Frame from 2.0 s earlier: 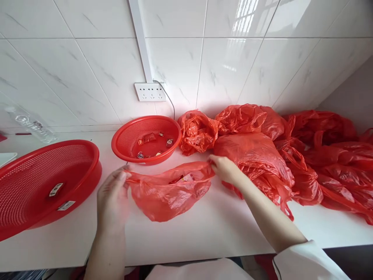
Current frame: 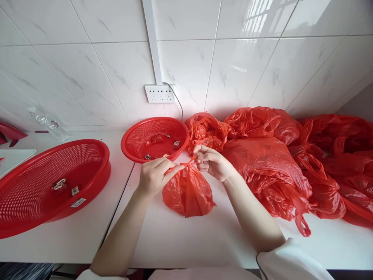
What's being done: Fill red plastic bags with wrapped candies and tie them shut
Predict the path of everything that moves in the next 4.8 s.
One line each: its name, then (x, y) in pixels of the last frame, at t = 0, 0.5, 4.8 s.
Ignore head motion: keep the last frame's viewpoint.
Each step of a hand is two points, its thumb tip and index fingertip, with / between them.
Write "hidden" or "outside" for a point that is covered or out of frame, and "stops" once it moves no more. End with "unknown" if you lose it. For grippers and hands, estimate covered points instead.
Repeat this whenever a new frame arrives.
red plastic bag: (188, 191) (193, 177) hidden
left hand: (178, 166)/(175, 170) (148, 178)/(135, 182) unknown
right hand: (200, 159)/(197, 152) (241, 137)/(234, 146) unknown

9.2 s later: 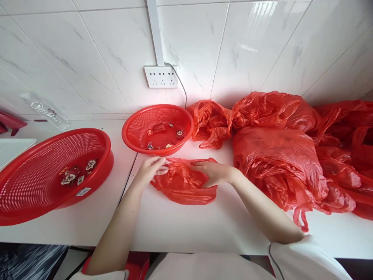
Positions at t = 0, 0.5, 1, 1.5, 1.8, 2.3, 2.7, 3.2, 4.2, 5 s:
red plastic colander basket: (157, 130) (157, 130) (159, 128) (151, 115) (155, 115) (169, 114) (159, 119) (157, 118) (170, 120) (177, 120)
red and gold candy packet: (159, 128) (159, 128) (159, 122) (164, 135) (169, 147) (176, 146) (177, 150) (183, 153) (182, 177) (182, 177)
red candy packet with black and white label: hidden hidden (152, 147) (143, 133) (154, 143) (162, 145) (159, 148) (159, 147) (171, 153) (177, 151)
dark red and white wrapped candy: hidden hidden (181, 132) (177, 138) (178, 140) (178, 142) (178, 144) (177, 144) hidden hidden
left hand: (167, 160)/(171, 163) (170, 174)/(168, 169) (156, 156)/(158, 155) (156, 159)/(157, 154) (157, 159)/(158, 153) (163, 162)/(164, 153) (156, 159)/(156, 152) (155, 159)/(155, 154) (160, 162)/(161, 158) (165, 164)/(166, 158)
right hand: (203, 187)/(189, 168) (205, 175)/(195, 169) (193, 145)/(189, 148) (205, 132)/(210, 145) (206, 132)/(210, 145) (178, 166)/(175, 146) (183, 154)/(180, 156) (187, 155)/(185, 152) (180, 162)/(177, 161) (178, 160)/(176, 148)

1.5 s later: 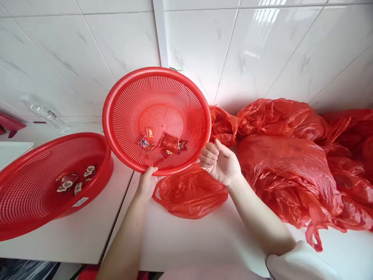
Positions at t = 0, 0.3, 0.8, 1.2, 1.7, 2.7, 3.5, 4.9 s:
red plastic colander basket: (157, 121) (161, 122) (176, 121) (165, 125) (163, 125) (177, 127) (184, 127) hidden
red and gold candy packet: (170, 142) (174, 155) (183, 155) (184, 160) (191, 164) (191, 192) stops
red candy packet with black and white label: (147, 140) (158, 150) (167, 152) (163, 155) (164, 155) (176, 162) (183, 160) (190, 159)
left hand: (159, 167)/(161, 161) (161, 167)/(162, 160) (167, 170)/(168, 160) (160, 167)/(160, 159) (159, 167)/(158, 161) (164, 170)/(165, 165) (169, 172)/(170, 166) unknown
right hand: (214, 141)/(219, 155) (215, 141)/(219, 156) (183, 176)/(181, 154) (189, 164)/(186, 164) (194, 164)/(191, 161) (186, 171)/(181, 169) (184, 169)/(181, 156) (190, 167)/(185, 163)

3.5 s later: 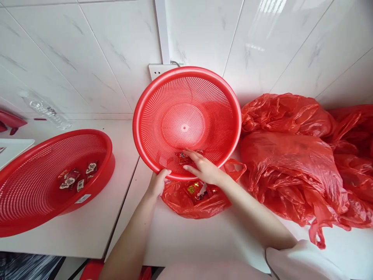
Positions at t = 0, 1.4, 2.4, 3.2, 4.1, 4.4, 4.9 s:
red plastic colander basket: (186, 124) hidden (174, 121) (174, 122) (179, 124) (177, 123) (166, 120)
red candy packet with black and white label: (185, 157) (192, 157) (205, 188) stops
dark red and white wrapped candy: hidden hidden (184, 152) (192, 166) (186, 186) stops
small red wrapped candy: hidden hidden (191, 149) (190, 149) (198, 165) (204, 163) hidden
right hand: (186, 167)/(183, 153) (193, 164)/(188, 161) (195, 173)/(189, 174) (194, 169)/(187, 165) (197, 174)/(188, 166) (200, 168)/(192, 164) (207, 162)/(198, 144)

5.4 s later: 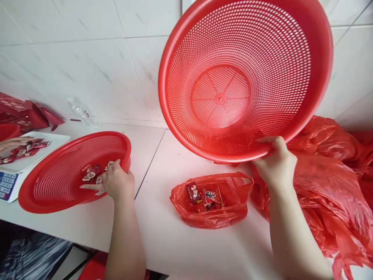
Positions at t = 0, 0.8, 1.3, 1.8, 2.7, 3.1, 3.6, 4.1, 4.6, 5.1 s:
red plastic colander basket: (75, 172) hidden hidden (168, 136) stops
red plastic colander basket: (245, 78) (83, 202) (48, 222) (69, 179) stops
red plastic bag: (211, 201) (211, 201) (211, 201) (211, 201) (221, 185) (197, 195) (201, 185) (210, 188) (210, 182) (222, 173)
right hand: (252, 153)/(259, 143) (192, 201)/(190, 188) (101, 224)/(111, 201) (160, 213)/(155, 202) (243, 146)/(233, 141) (215, 162)/(206, 151) (223, 168)/(222, 169) (210, 165)/(198, 151) (224, 150)/(223, 160) (298, 131)/(264, 150)

